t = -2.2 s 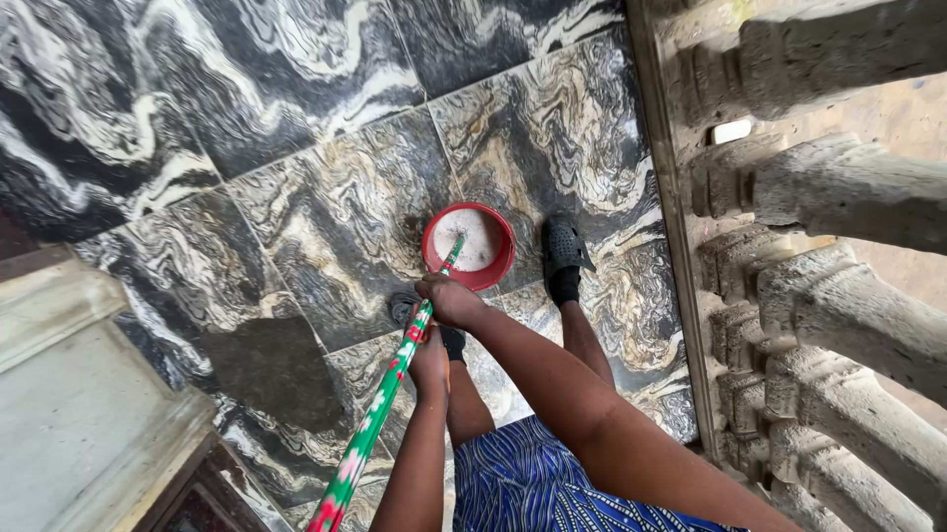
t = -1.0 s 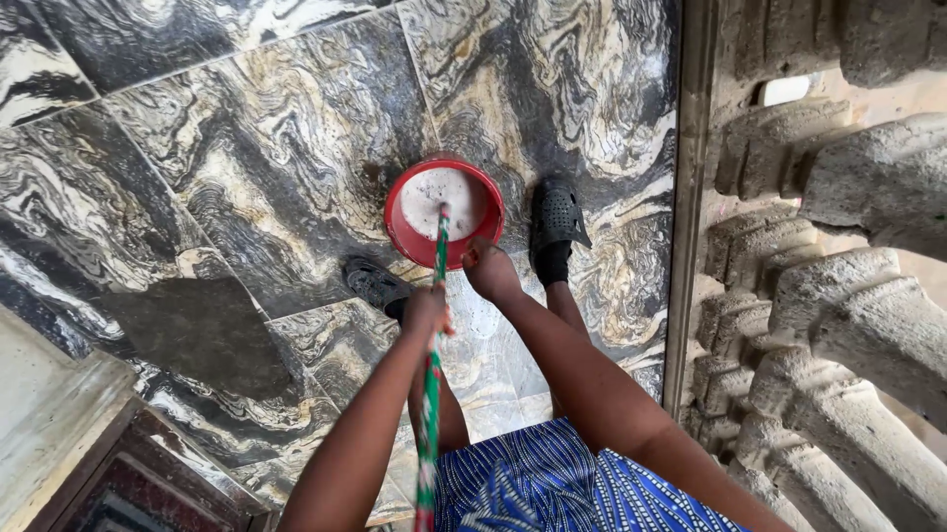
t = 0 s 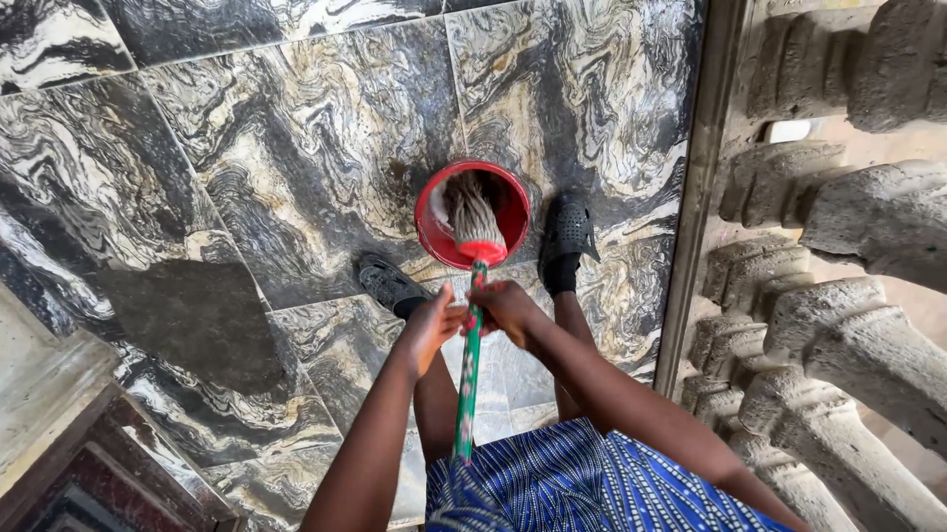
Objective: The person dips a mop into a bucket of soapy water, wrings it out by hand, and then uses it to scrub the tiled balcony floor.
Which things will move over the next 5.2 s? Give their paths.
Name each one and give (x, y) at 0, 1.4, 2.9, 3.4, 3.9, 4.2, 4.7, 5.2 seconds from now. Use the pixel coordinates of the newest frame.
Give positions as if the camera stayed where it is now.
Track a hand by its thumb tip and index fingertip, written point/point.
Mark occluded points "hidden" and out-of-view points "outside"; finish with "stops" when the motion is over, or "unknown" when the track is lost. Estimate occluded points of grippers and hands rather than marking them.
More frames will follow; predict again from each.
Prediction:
string mop with green floral handle: (473, 318) (520, 375) (530, 379) (526, 379) (507, 367) (451, 397) outside outside
left hand: (444, 284)/(458, 295) (536, 326)/(506, 327) (544, 322)/(518, 317) (539, 310)/(505, 308) (475, 316)/(511, 311) (457, 360)/(458, 341) (241, 447)/(229, 408) unknown
right hand: (469, 292)/(468, 304) (483, 256)/(494, 248) (512, 233)/(515, 227) (489, 210)/(511, 210) (493, 249)/(478, 244) (447, 304)/(446, 290) outside outside

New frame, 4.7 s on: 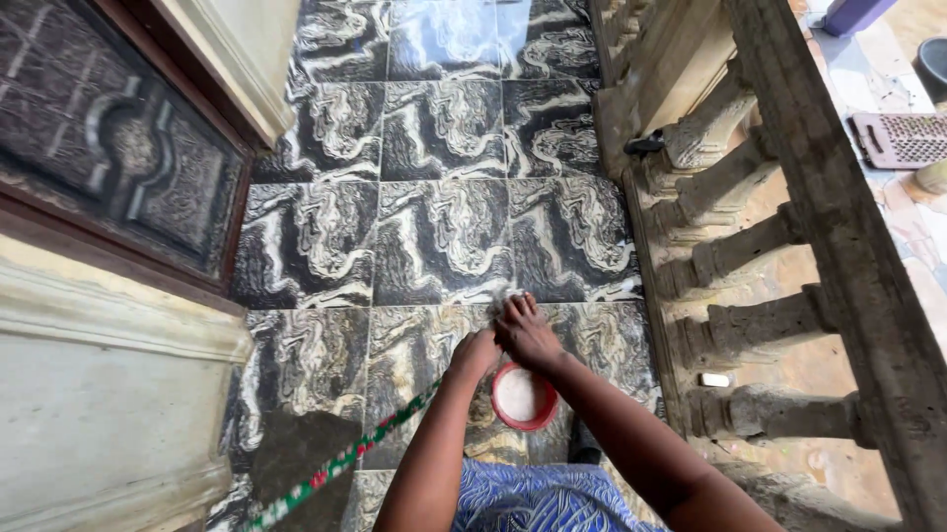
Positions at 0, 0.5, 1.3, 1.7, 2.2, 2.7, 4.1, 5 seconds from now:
string mop with green floral handle: (400, 417) (308, 341) (262, 113) (280, 119) (287, 115) (293, 103) (294, 122) (269, 226)
left hand: (500, 343)/(495, 338) (463, 277)/(462, 261) (370, 177)/(369, 173) (376, 170)/(375, 164) (380, 171)/(379, 171) (384, 161)/(383, 163) (387, 178)/(384, 185) (404, 260)/(410, 259)
right hand: (501, 339)/(499, 325) (473, 266)/(474, 262) (410, 215)/(425, 199) (411, 213)/(430, 200) (416, 212)/(436, 200) (422, 202)/(440, 193) (422, 210)/(440, 204) (442, 262)/(449, 251)

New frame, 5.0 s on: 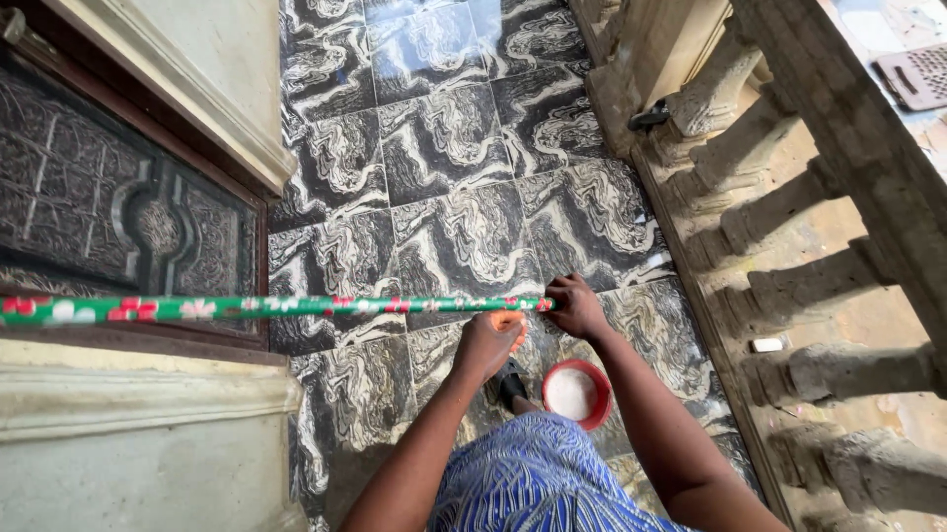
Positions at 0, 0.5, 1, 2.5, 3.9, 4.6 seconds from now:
string mop with green floral handle: (377, 306) (553, 417) outside outside (816, 517) (842, 492)
left hand: (519, 320)/(521, 317) (571, 358)/(572, 381) (687, 460)/(731, 465) (724, 445)/(756, 442) (752, 429)/(757, 432) (747, 412)/(790, 391)
right hand: (543, 313)/(547, 301) (624, 377)/(622, 364) outside/(752, 531) (715, 410)/(694, 409) (682, 387)/(685, 399) (733, 344)/(712, 340)

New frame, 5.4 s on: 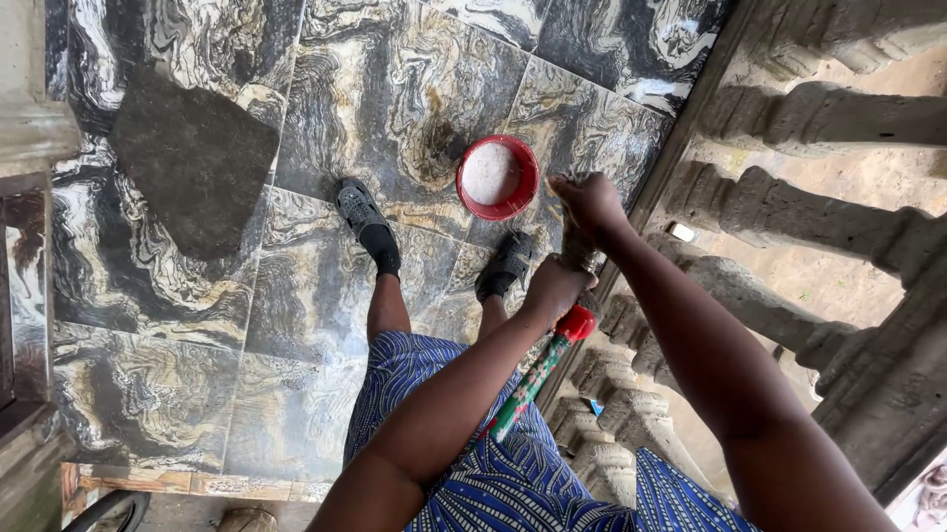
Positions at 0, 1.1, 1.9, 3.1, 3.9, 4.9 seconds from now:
string mop with green floral handle: (565, 337) (547, 277) (299, 154) outside hidden hidden
left hand: (593, 280)/(585, 279) (565, 208)/(562, 207) outside outside unknown
right hand: (552, 183)/(567, 209) (531, 124)/(559, 115) (331, 84)/outside outside outside unknown

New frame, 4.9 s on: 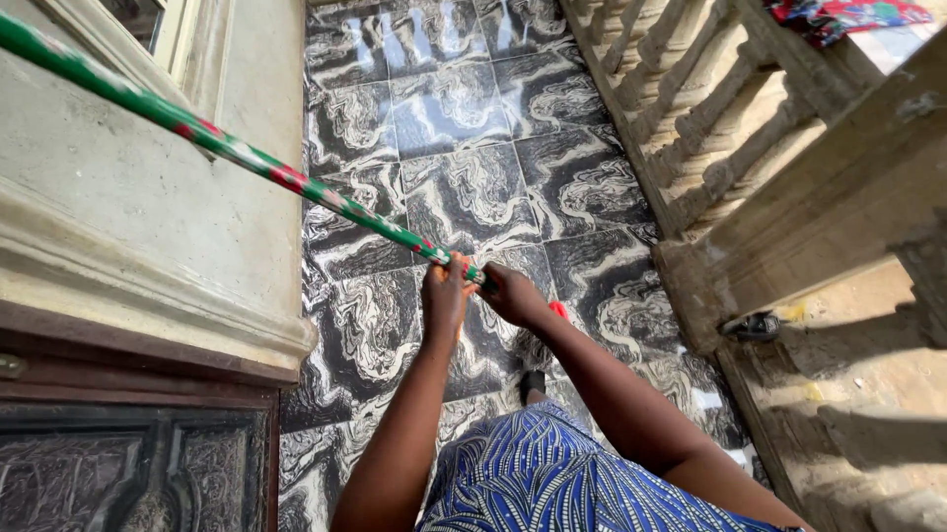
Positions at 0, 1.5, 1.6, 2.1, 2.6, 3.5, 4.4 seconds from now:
string mop with green floral handle: (429, 251) (429, 76) (427, 70) (428, 53) (422, 13) (433, 7) outside
left hand: (458, 260)/(466, 264) (456, 65)/(457, 65) (453, 60)/(454, 59) (445, 37)/(444, 36) outside outside outside
right hand: (482, 297)/(492, 290) (474, 103)/(471, 98) (471, 92)/(466, 83) (463, 67)/(458, 63) (446, 38)/(445, 34) (434, 45)/(437, 46) (426, 32)/(433, 42)

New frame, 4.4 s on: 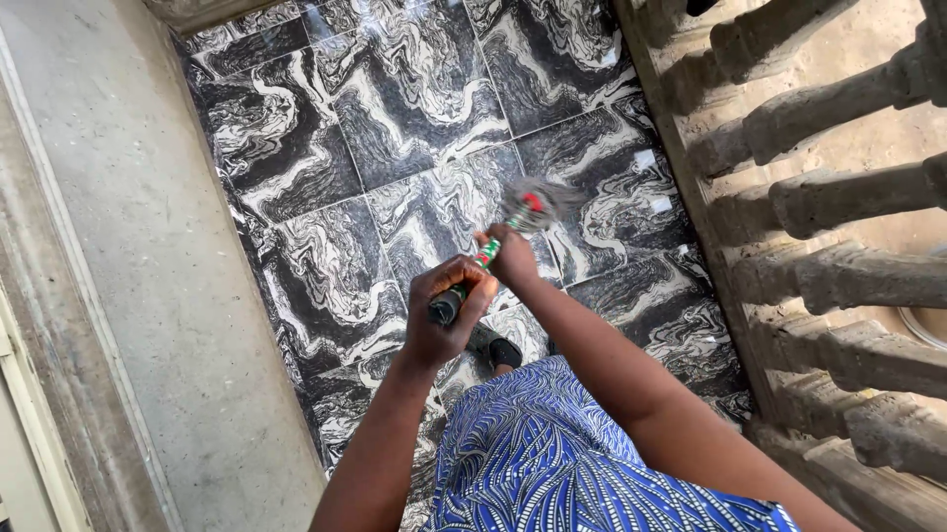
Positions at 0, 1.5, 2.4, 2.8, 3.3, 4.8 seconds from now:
string mop with green floral handle: (491, 250) (364, 34) outside outside outside outside
left hand: (483, 284)/(482, 288) (354, 32)/(362, 57) outside outside outside outside
right hand: (478, 237)/(490, 243) (364, 88)/(371, 88) (488, 3)/(493, 19) outside outside (104, 26)/(122, 28)

